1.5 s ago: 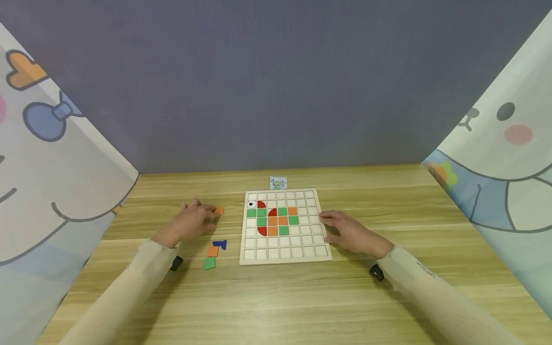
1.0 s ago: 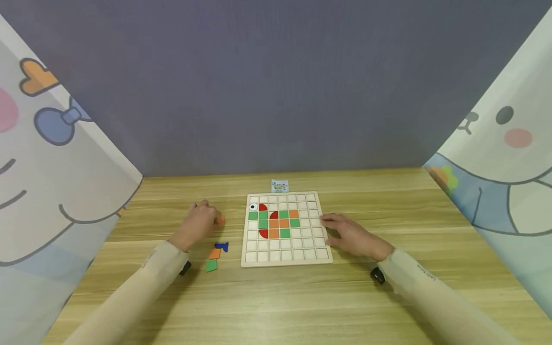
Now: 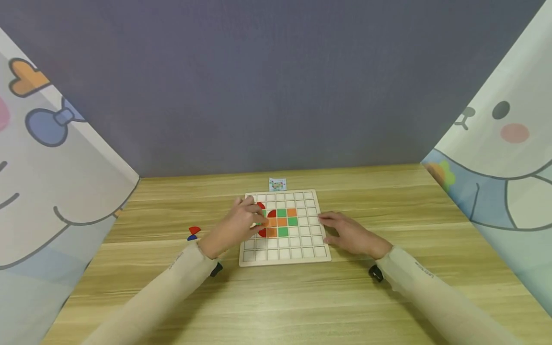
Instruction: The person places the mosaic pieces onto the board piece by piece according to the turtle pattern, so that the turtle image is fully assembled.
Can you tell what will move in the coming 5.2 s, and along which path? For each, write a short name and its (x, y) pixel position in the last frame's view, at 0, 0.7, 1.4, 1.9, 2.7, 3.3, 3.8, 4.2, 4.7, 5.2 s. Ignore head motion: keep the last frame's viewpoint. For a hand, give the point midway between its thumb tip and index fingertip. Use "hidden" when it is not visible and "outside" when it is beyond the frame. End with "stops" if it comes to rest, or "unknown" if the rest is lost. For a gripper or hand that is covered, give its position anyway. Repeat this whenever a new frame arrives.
orange square tile: (266, 223) (294, 230) stops
red quarter-circle tile: (195, 230) (195, 230) (195, 230) (195, 230) (195, 231) (205, 226) (205, 226) (207, 226) (231, 217) (293, 214)
left hand: (263, 231) (293, 238) (289, 241) (278, 236) (186, 244) (197, 235) (199, 233) (202, 234) (228, 225) (289, 220)

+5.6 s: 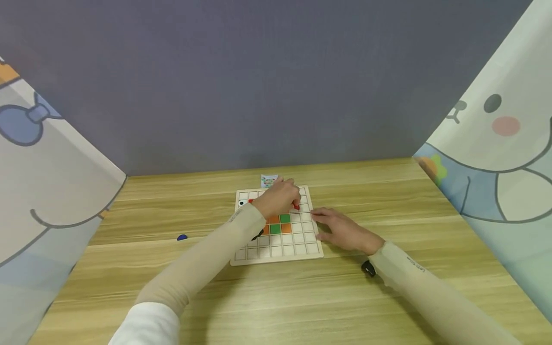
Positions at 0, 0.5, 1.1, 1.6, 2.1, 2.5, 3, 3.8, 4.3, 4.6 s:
orange square tile: (203, 254) (203, 254) (203, 254) (203, 254) (203, 254) (202, 252) (199, 250) (241, 225) (281, 219) hidden
left hand: (294, 211) (294, 213) (288, 213) (243, 214) (203, 259) (198, 263) (195, 260) (237, 235) (280, 227) unknown

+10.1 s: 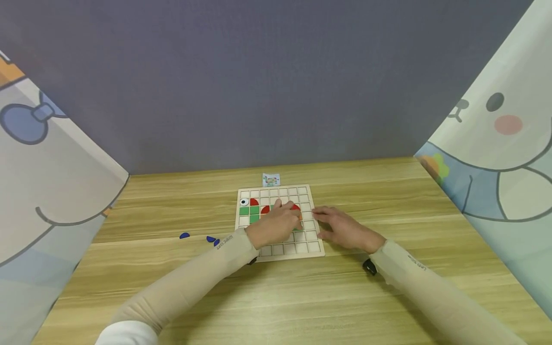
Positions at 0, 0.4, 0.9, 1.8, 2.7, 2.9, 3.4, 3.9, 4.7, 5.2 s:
blue semicircle tile: (185, 235) (185, 235) (185, 235) (185, 235) (185, 235) (184, 235) (186, 236) (249, 231) (267, 242) (266, 242)
left hand: (294, 233) (293, 232) (297, 233) (298, 236) (194, 239) (183, 243) (183, 243) (244, 238) (265, 245) (225, 254)

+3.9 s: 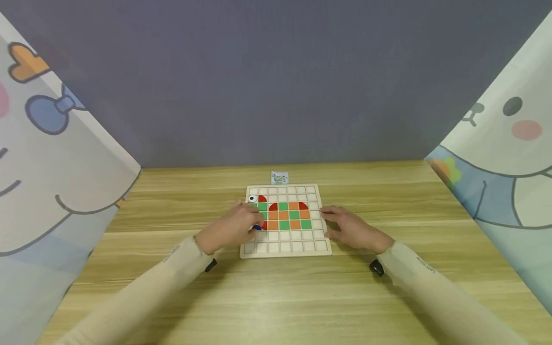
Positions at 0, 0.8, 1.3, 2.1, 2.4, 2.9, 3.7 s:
blue semicircle tile: (257, 227) (274, 238) stops
left hand: (252, 234) (272, 241) (234, 249) (215, 239) (217, 240) (215, 243) (211, 233)

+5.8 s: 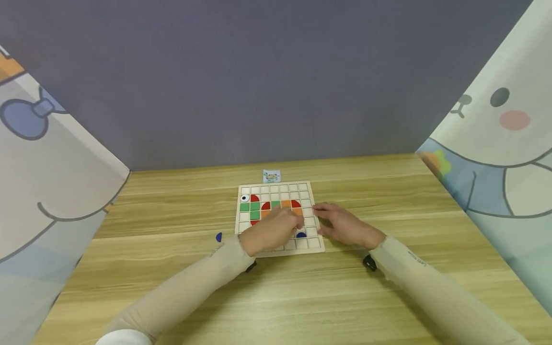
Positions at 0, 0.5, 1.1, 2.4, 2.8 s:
blue semicircle tile: (219, 237) hidden hidden (310, 210) (311, 210)
left hand: (295, 234) (231, 234) (215, 243) (308, 213) (308, 213)

